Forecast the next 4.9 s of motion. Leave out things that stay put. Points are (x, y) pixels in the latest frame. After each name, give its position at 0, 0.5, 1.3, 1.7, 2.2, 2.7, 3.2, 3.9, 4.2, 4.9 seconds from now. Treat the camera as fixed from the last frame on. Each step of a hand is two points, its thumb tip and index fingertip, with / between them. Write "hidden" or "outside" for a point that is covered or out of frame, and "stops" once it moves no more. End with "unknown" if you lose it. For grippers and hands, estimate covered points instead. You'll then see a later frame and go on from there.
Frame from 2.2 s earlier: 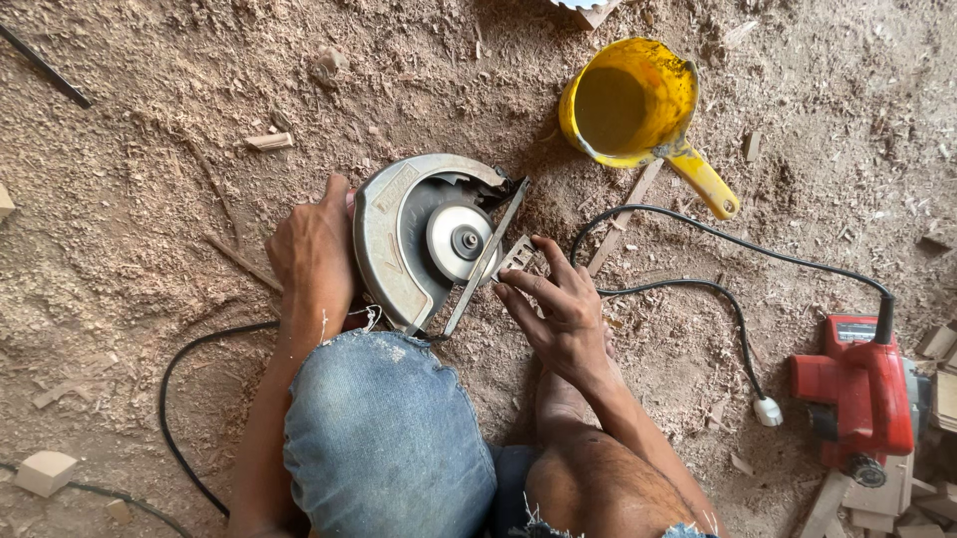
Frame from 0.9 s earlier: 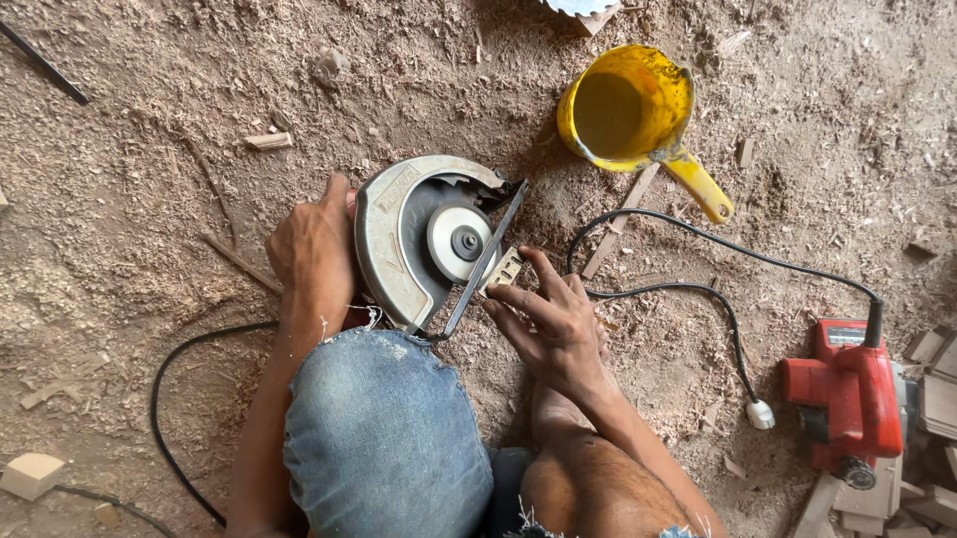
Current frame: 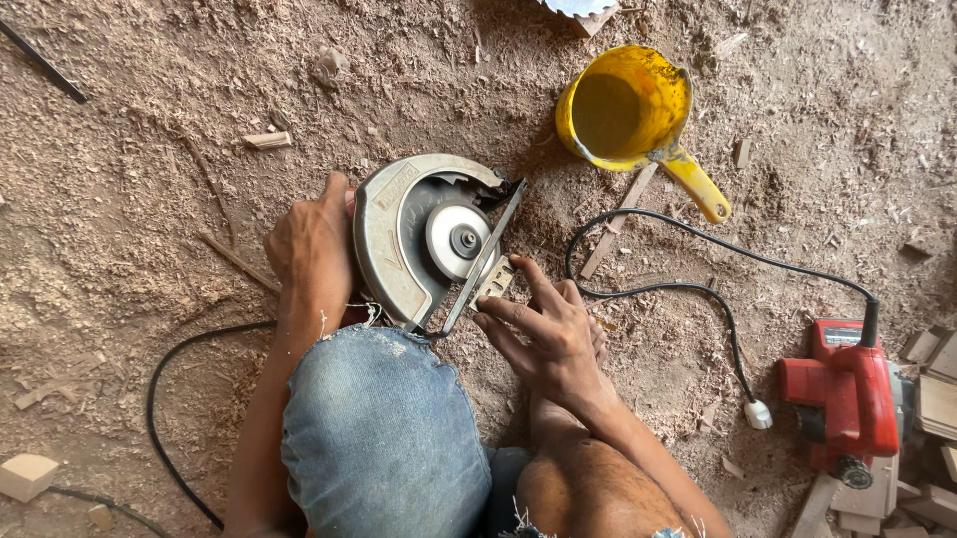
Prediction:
small metal planer blade in holder: (495, 282) (490, 289) (483, 306) (581, 291) (605, 270) (616, 266) (621, 268) (532, 259) (525, 244) (514, 259)
right hand: (478, 326)/(481, 305) (476, 332)/(478, 310) (475, 354)/(474, 333) (633, 303)/(612, 298) (655, 274)/(635, 267) (659, 272)/(640, 262) (669, 273)/(645, 270) (523, 295)/(525, 275) (508, 280)/(514, 258) (500, 298)/(503, 276)

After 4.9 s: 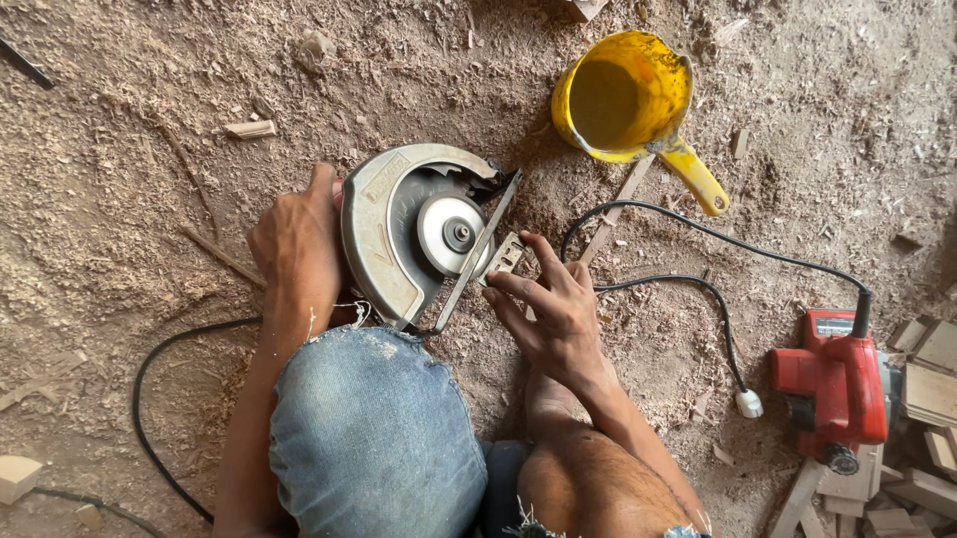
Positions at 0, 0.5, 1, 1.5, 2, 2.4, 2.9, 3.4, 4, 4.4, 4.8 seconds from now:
small metal planer blade in holder: (504, 259) (513, 246) (510, 249) (507, 253) (506, 255) (504, 256) (500, 260) (498, 262) (495, 266) (493, 270) (490, 273)
right hand: (490, 299)/(493, 276) (498, 284)/(500, 263) (495, 287)/(498, 264) (492, 291)/(495, 269) (490, 296)/(493, 272) (487, 298)/(490, 276) (486, 302)/(486, 279) (483, 305)/(483, 281) (478, 312)/(479, 289) (476, 316)/(476, 291) (474, 319)/(476, 295)

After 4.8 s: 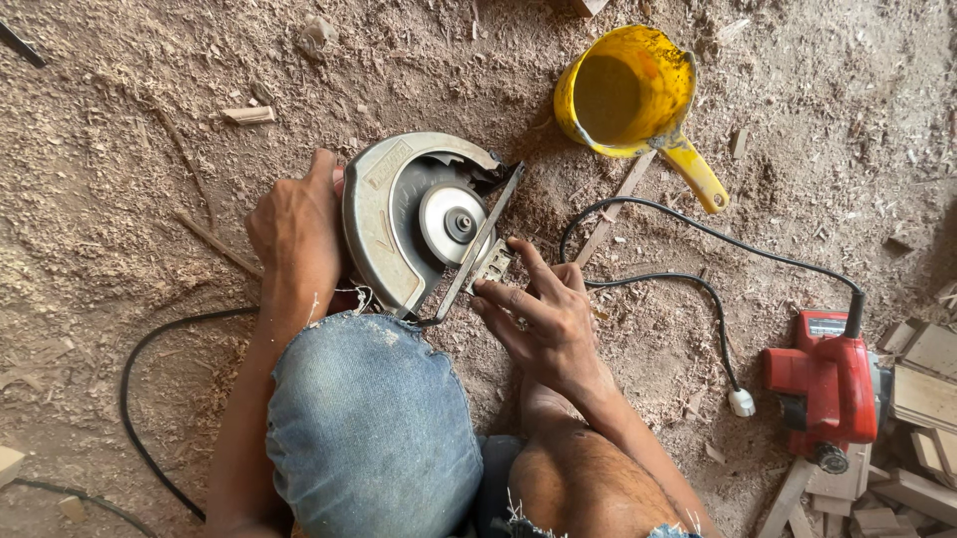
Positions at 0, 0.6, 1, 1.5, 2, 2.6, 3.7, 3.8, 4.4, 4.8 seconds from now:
small metal planer blade in holder: (490, 266) (489, 269) (486, 273) (485, 275) (483, 278) (482, 282) (521, 310) (558, 305) (633, 275) (647, 276)
right hand: (474, 313)/(477, 288) (473, 316)/(476, 293) (472, 320)/(472, 296) (468, 323)/(471, 297) (465, 323)/(468, 299) (469, 326)/(467, 303) (528, 366)/(525, 342) (616, 341)/(601, 318) (686, 284)/(651, 273) (694, 279)/(662, 275)

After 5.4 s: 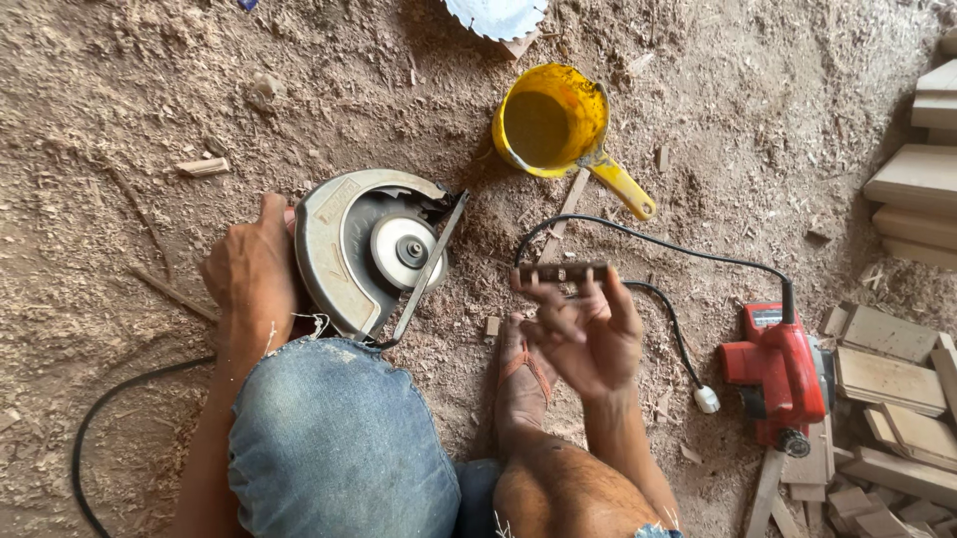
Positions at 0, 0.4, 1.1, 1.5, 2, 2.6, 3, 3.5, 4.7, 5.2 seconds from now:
small metal planer blade in holder: (562, 273) (539, 264) (505, 251) (461, 261) (455, 257) (454, 258) (453, 260) (451, 263) (443, 268) (442, 272)
right hand: (621, 272)/(587, 267) (528, 140)/(536, 124) (494, 279)/(502, 257) (454, 294)/(458, 271) (448, 291)/(450, 270) (447, 293)/(447, 271) (445, 295)/(445, 272) (443, 300)/(443, 278) (434, 310)/(435, 286) (432, 314)/(433, 289)

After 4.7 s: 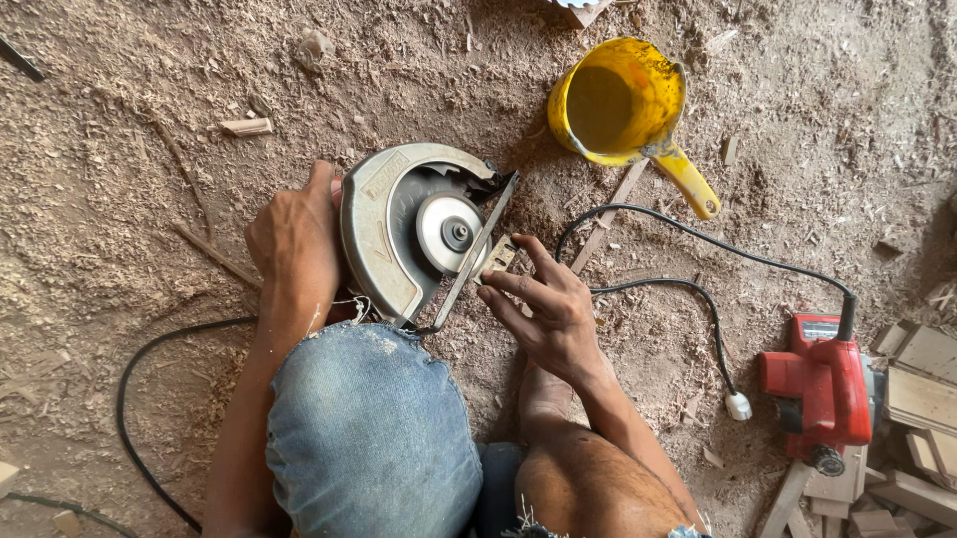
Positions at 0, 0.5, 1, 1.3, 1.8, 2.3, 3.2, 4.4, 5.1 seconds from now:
small metal planer blade in holder: (498, 259) (496, 262) (493, 266) (491, 268) (489, 272) (487, 277) (485, 283) (475, 295) (628, 286)
left hand: (328, 198)/(318, 186) (327, 194)/(318, 185) (332, 189)/(319, 189) (332, 192)/(320, 186) (329, 188)/(317, 186) (325, 188)/(316, 186) (325, 192)/(319, 182) (322, 186)/(320, 175) (325, 179)/(321, 176)
right hand: (484, 301)/(488, 276) (482, 304)/(485, 279) (479, 308)/(481, 283) (479, 311)/(478, 287) (474, 318)/(477, 292) (475, 322)/(474, 296) (472, 328)/(471, 303) (465, 343)/(465, 320) (683, 294)/(660, 279)

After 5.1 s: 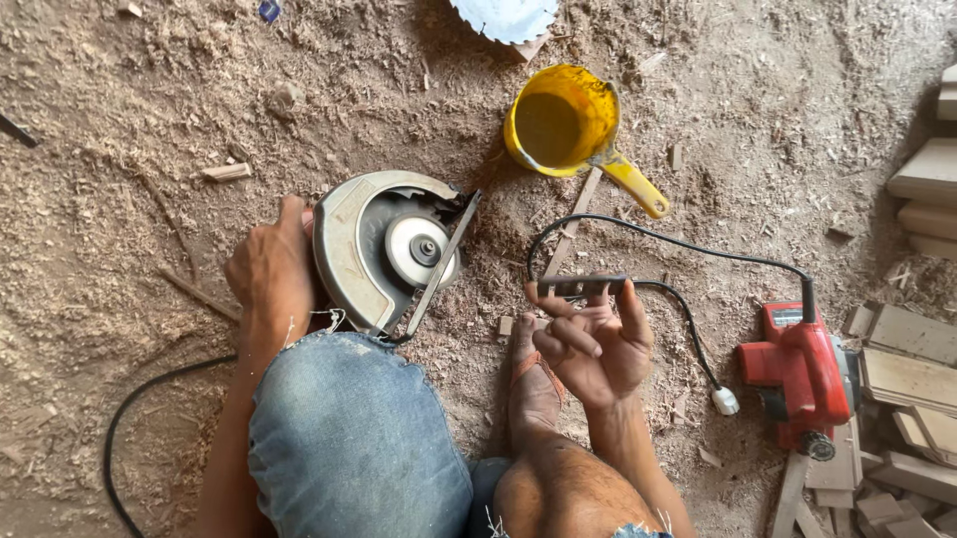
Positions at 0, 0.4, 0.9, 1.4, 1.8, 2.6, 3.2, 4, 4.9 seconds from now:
small metal planer blade in holder: (580, 287) (595, 279) (592, 271) (592, 268) (587, 267) (557, 252) (538, 243) (471, 256) (468, 259)
left hand: (294, 222)/(291, 219) (288, 224)/(287, 222) (291, 229)/(292, 226) (294, 227)/(292, 225) (290, 227)/(292, 224) (287, 231)/(287, 220) (278, 240)/(285, 221) (295, 226)/(289, 224) (295, 232)/(287, 223)
right hand: (632, 289)/(606, 276) (642, 281)/(600, 267) (641, 272)/(604, 271) (639, 269)/(606, 273) (632, 268)/(595, 268) (553, 125)/(551, 129) (528, 269)/(533, 250) (465, 290)/(464, 270) (460, 297)/(460, 276)

